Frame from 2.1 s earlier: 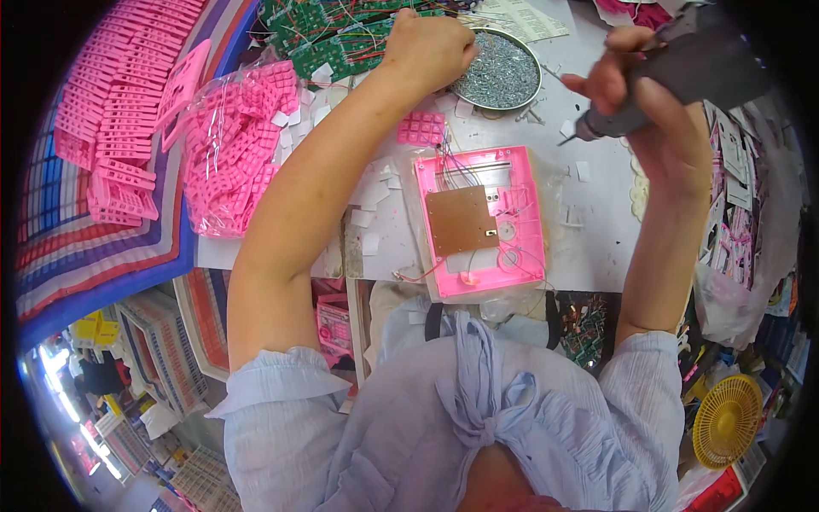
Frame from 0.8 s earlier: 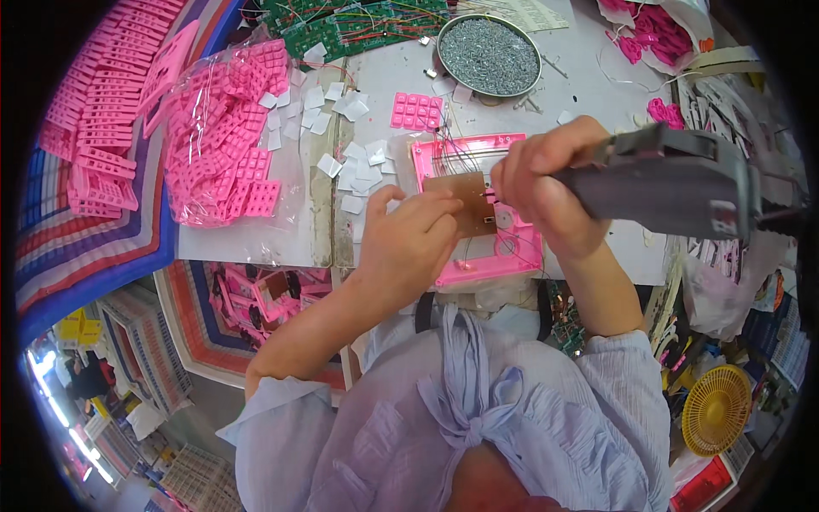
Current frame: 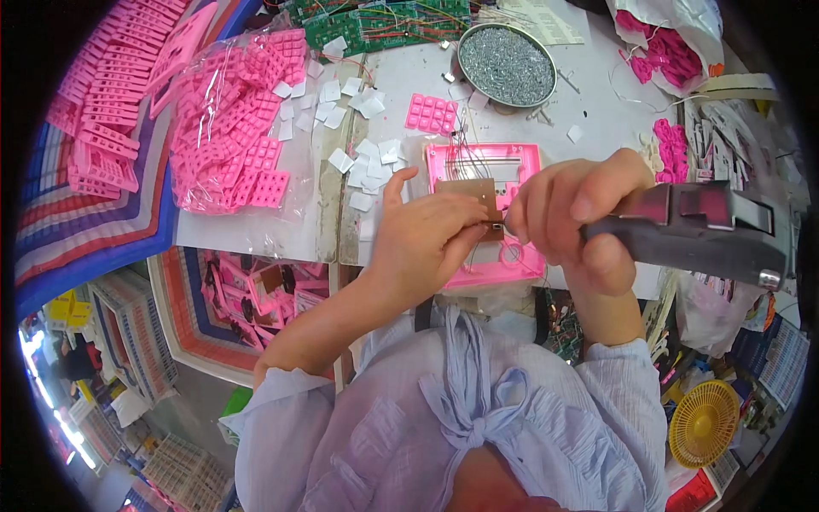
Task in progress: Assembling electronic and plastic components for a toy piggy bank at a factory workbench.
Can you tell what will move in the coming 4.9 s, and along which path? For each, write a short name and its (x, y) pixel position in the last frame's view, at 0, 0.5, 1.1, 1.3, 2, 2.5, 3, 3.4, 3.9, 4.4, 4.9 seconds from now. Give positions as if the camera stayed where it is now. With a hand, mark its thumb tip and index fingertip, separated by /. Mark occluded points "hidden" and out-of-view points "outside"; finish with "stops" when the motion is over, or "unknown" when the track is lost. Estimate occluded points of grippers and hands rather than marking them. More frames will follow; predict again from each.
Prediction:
gray electric screwdriver: (672, 236) (645, 216) (605, 278) (603, 272) (648, 212) (583, 182) (618, 179) (604, 184) (614, 193) (672, 222) (685, 253)
left hand: (477, 233)/(478, 222) (491, 53)/(483, 52) (508, 52)/(498, 54) (478, 119)/(475, 110) (449, 234)/(446, 216) (467, 283)/(470, 272) (443, 224)/(438, 187) (445, 222)/(441, 190) (447, 220)/(444, 193) (444, 223)/(447, 211) (454, 239)/(459, 229)
right hand: (610, 258)/(588, 194) (557, 228)/(550, 188) (475, 274)/(497, 263) (474, 271)/(489, 258) (509, 229)/(510, 183) (428, 202)/(451, 184) (479, 197)/(485, 162) (461, 200)/(473, 165) (475, 199)/(481, 166) (585, 237)/(568, 182) (614, 294)/(594, 228)

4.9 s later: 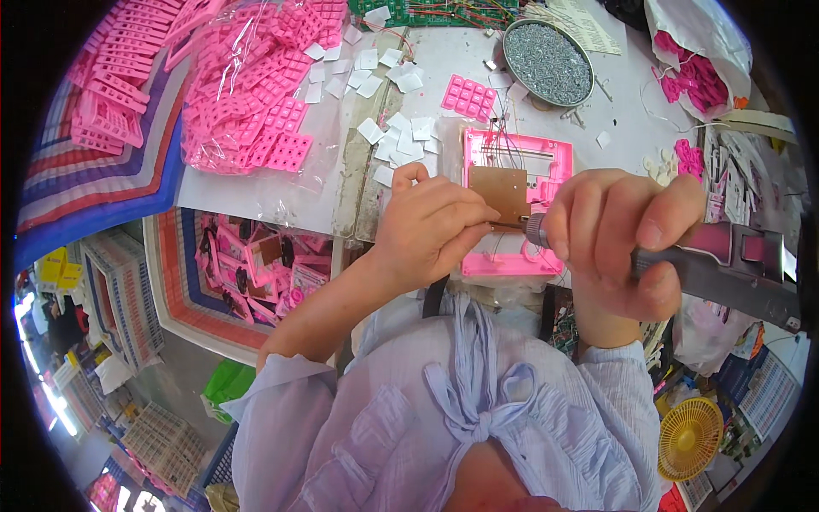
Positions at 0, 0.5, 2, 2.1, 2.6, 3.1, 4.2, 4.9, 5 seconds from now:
gray electric screwdriver: (697, 269) (655, 180) hidden hidden (696, 105) stops
left hand: (480, 227)/(490, 217) (482, 254)/(486, 220) (473, 220)/(477, 207) (482, 228)/(482, 221) (486, 233)/(481, 224) (482, 225)/(483, 213) (480, 233)/(486, 223) stops
right hand: (666, 295)/(652, 233) (540, 179)/(548, 149) (504, 212)/(501, 208) (503, 211)/(501, 208) (503, 219)/(503, 214) (506, 218)/(505, 213) (507, 236)/(509, 222) stops

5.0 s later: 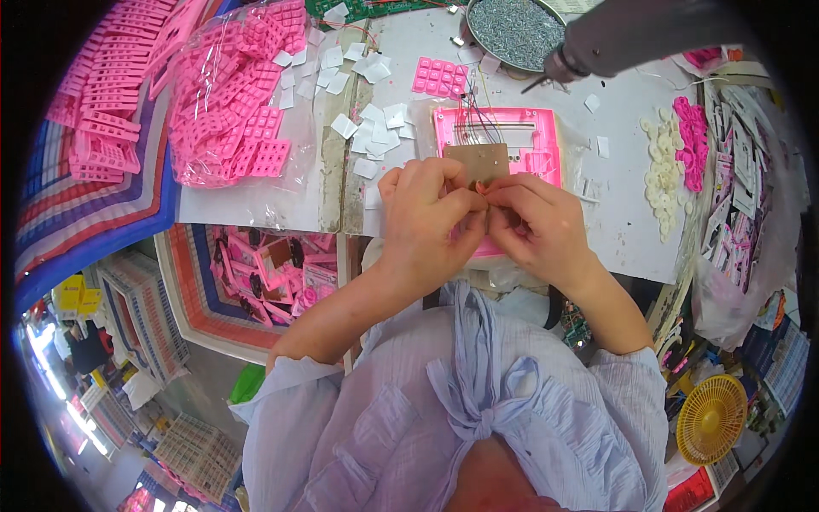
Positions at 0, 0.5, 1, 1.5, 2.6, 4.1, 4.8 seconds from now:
small brown wired circuit board: (481, 188) (477, 199) (472, 211) (468, 222) stops
left hand: (467, 218)/(476, 207) (470, 210)/(475, 204) (479, 223)/(489, 209) (458, 174)/(461, 144) (484, 219)/(493, 200) (496, 259)/(507, 251) (495, 270)/(527, 251)
right hand: (495, 215)/(497, 201) (494, 239)/(490, 226) (500, 244)/(494, 230) (505, 262)/(494, 240) (514, 247)/(522, 213) (542, 268)/(546, 257) (551, 265)/(553, 251)

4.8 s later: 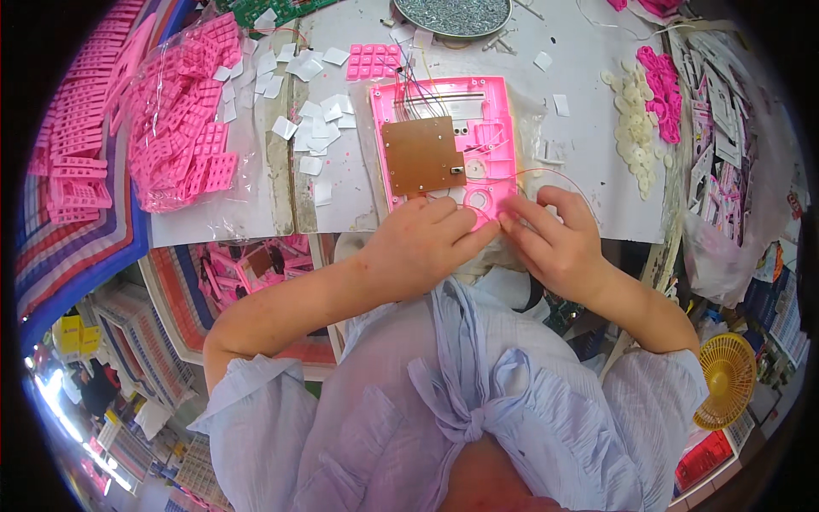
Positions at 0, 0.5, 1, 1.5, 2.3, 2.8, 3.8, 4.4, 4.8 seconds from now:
left hand: (459, 250)/(491, 226) (464, 251)/(496, 224) (414, 87)/(410, 68) (428, 107)/(440, 88) (427, 107)/(432, 93) (445, 119)/(449, 111) (453, 117)/(439, 108) (431, 112)/(434, 105) (449, 121)/(443, 110)
right hand: (520, 237)/(518, 221) (440, 103)/(455, 95) (449, 100)/(454, 95) (462, 103)/(463, 83) (474, 132)/(478, 131) (479, 161)/(489, 157) (480, 133)/(476, 117) (488, 153)/(474, 139) (489, 157)/(473, 140)

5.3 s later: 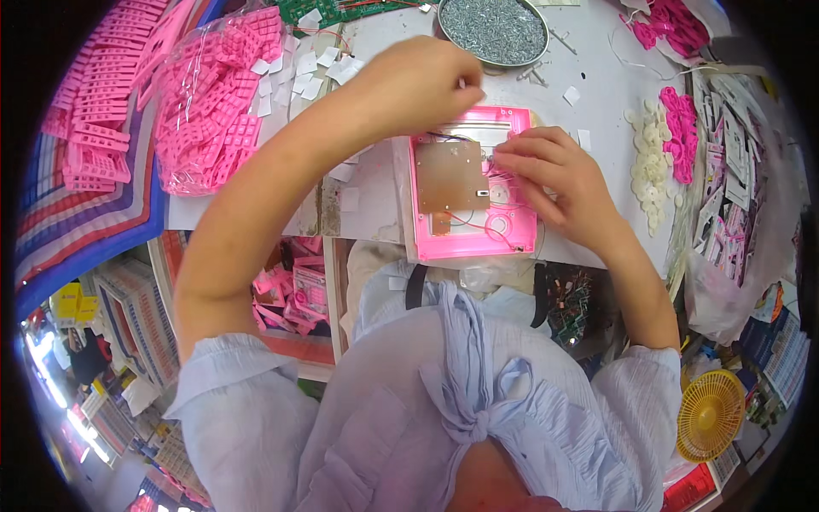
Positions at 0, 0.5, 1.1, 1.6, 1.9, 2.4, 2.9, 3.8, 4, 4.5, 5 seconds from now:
black plastic feeder mechanism: hidden hidden hidden hidden hidden hidden hidden outside outside (498, 165) (467, 167)
dark pink plastic knob: hidden (647, 35) (647, 35) (647, 35) (647, 35) (647, 35) (642, 35) (643, 85) stops
left hand: (471, 98)/(460, 90) (439, 92)/(429, 86) (459, 148)/(472, 122) (467, 146)/(463, 133) (463, 161)/(468, 147) (441, 168)/(451, 153) (437, 164)/(444, 151) (444, 160)/(445, 150) (435, 147)/(433, 136) (425, 136)/(423, 126) (444, 157)/(445, 145)
right hand: (519, 183)/(502, 164) (518, 178)/(502, 158) (506, 165)/(504, 155) (500, 150)/(489, 126) (557, 141)/(542, 113) (512, 193)/(500, 169) (640, 43)/(645, 31) outside outside (536, 186)/(541, 140) (499, 196)/(489, 146)

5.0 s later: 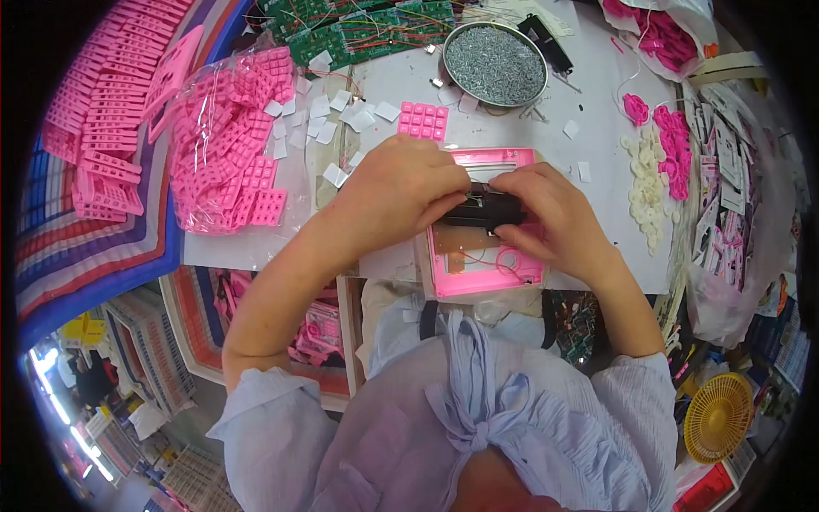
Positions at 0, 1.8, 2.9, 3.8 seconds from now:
gray electric screwdriver: hidden hidden (704, 263) (645, 228)
left hand: (454, 200)/(455, 189) (492, 64)/(478, 61) (488, 254)/(485, 242) (468, 248)/(453, 211)

